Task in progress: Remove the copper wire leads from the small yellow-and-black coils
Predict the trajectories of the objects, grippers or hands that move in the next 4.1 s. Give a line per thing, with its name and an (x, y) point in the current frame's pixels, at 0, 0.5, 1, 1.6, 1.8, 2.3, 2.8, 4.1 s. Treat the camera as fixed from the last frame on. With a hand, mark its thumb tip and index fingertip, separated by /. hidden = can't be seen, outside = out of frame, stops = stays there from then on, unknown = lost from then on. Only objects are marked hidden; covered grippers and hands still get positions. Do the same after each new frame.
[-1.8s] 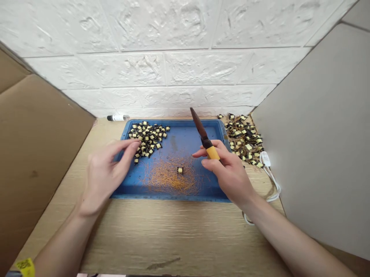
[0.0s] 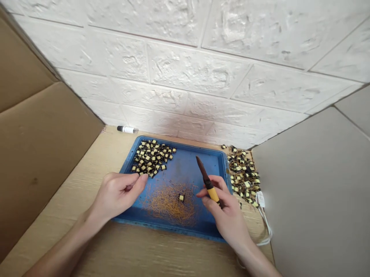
yellow-handled long-nose pliers: (208, 184) (208, 182) (207, 179) (205, 179) (205, 179) (208, 177) (217, 177) (217, 182)
left hand: (144, 175)/(128, 199) (139, 169)/(119, 191) (137, 166)/(116, 188) (132, 163)/(112, 186) stops
right hand: (202, 196)/(195, 198) (200, 196)/(196, 200) (202, 194)/(196, 199) (201, 193)/(197, 200) (202, 193)/(199, 203) (203, 194)/(210, 204) (212, 195)/(223, 214) (211, 197)/(202, 192)

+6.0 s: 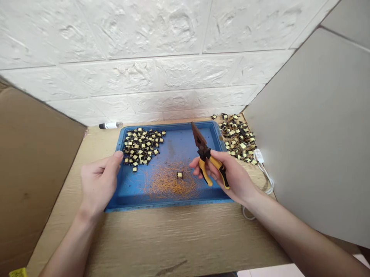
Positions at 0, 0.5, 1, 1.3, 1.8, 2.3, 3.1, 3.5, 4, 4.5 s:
yellow-handled long-nose pliers: (205, 153) (204, 157) (202, 162) (201, 163) (200, 154) (194, 143) (191, 136) (191, 139) stops
left hand: (121, 154)/(103, 178) (120, 154)/(104, 179) (121, 155)/(105, 178) (121, 154)/(105, 178) (119, 153)/(104, 178) (120, 151)/(104, 177) (120, 147)/(111, 170) (119, 147)/(123, 153) (117, 146)/(118, 161) (118, 150)/(103, 175)
right hand: (207, 148)/(220, 176) (207, 157)/(220, 184) (205, 164)/(213, 187) (200, 165)/(217, 188) (198, 156)/(206, 180) (190, 149)/(194, 160) (186, 138)/(193, 140) (185, 144)/(191, 141) (186, 144)/(190, 138) (205, 149)/(193, 143)

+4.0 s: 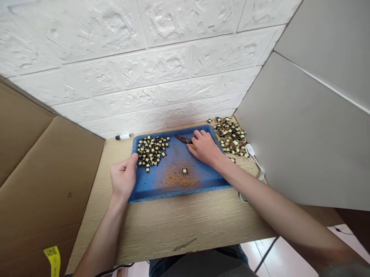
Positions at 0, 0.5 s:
left hand: (134, 152)/(135, 163) (136, 154)/(126, 174)
right hand: (187, 146)/(190, 141) (203, 148)/(193, 144)

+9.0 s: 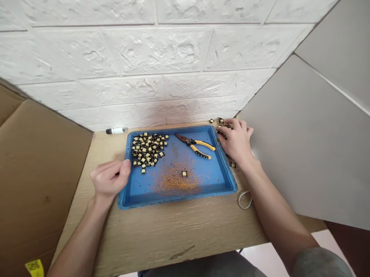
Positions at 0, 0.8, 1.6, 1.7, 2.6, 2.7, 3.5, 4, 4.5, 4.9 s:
yellow-and-black coil with copper leads: hidden (178, 167) (174, 177) (174, 177) (171, 177) (171, 177) (172, 179) (173, 177) (167, 176) (164, 172)
left hand: (127, 158)/(118, 182) (157, 172)/(163, 166) (167, 179)/(171, 172) (168, 180)/(172, 172) (162, 178)/(169, 171) (163, 179)/(169, 172) (167, 181)/(169, 180) (163, 176)/(168, 176) (166, 175)/(167, 183) (164, 172)/(165, 178)
right hand: (219, 132)/(214, 130) (179, 169)/(175, 166) (172, 182)/(169, 174) (172, 182)/(169, 173) (175, 177)/(172, 173) (175, 178)/(171, 174) (175, 177)/(173, 180) (176, 175)/(174, 179) (177, 173)/(171, 173) (183, 173)/(177, 178)

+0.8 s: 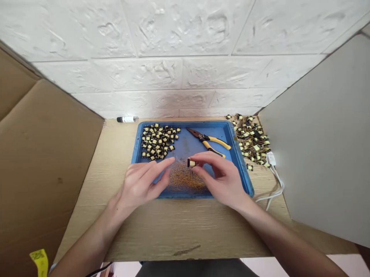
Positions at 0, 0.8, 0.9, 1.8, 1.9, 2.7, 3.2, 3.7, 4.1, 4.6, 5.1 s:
yellow-and-black coil with copper leads: (191, 163) (185, 173) (186, 173) (183, 174) (182, 174) (184, 175) (184, 173) (178, 171) (175, 167) stops
left hand: (169, 167)/(175, 161) (178, 175)/(183, 168) (179, 176)/(184, 168) (173, 173)/(181, 167) (174, 174)/(181, 168) (179, 178)/(180, 176) (174, 171)/(179, 172) (177, 170)/(178, 179) (175, 167)/(176, 174) (174, 167)/(175, 176) (175, 167)/(175, 177)
right hand: (192, 166)/(188, 162) (183, 178)/(181, 170) (184, 179)/(181, 168) (187, 174)/(184, 169) (187, 175)/(183, 170) (187, 173)/(184, 177) (188, 172)/(185, 176) (189, 170)/(183, 169) (196, 170)/(189, 175) (192, 171)/(189, 179) (192, 167)/(190, 177)

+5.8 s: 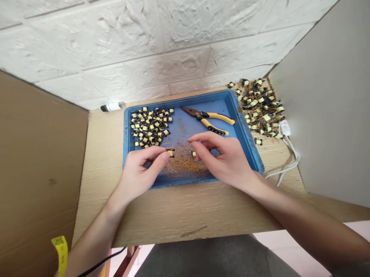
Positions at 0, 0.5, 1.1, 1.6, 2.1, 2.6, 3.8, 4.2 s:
yellow-and-black coil with copper leads: (170, 153) (172, 167) (171, 164) (174, 166) (175, 171) (170, 165) (163, 159) (166, 161)
left hand: (168, 153)/(171, 161) (172, 164)/(181, 172) (172, 161)/(182, 163) (173, 165)/(183, 170) (175, 166)/(183, 175) (169, 162)/(174, 172) (166, 158)/(168, 166) (167, 159)/(179, 161)
right hand: (191, 144)/(185, 143) (187, 151)/(185, 158) (187, 154)/(184, 161) (192, 156)/(184, 163) (191, 163)/(184, 172) (189, 159)/(183, 166) (193, 149)/(185, 151) (192, 149)/(185, 151)

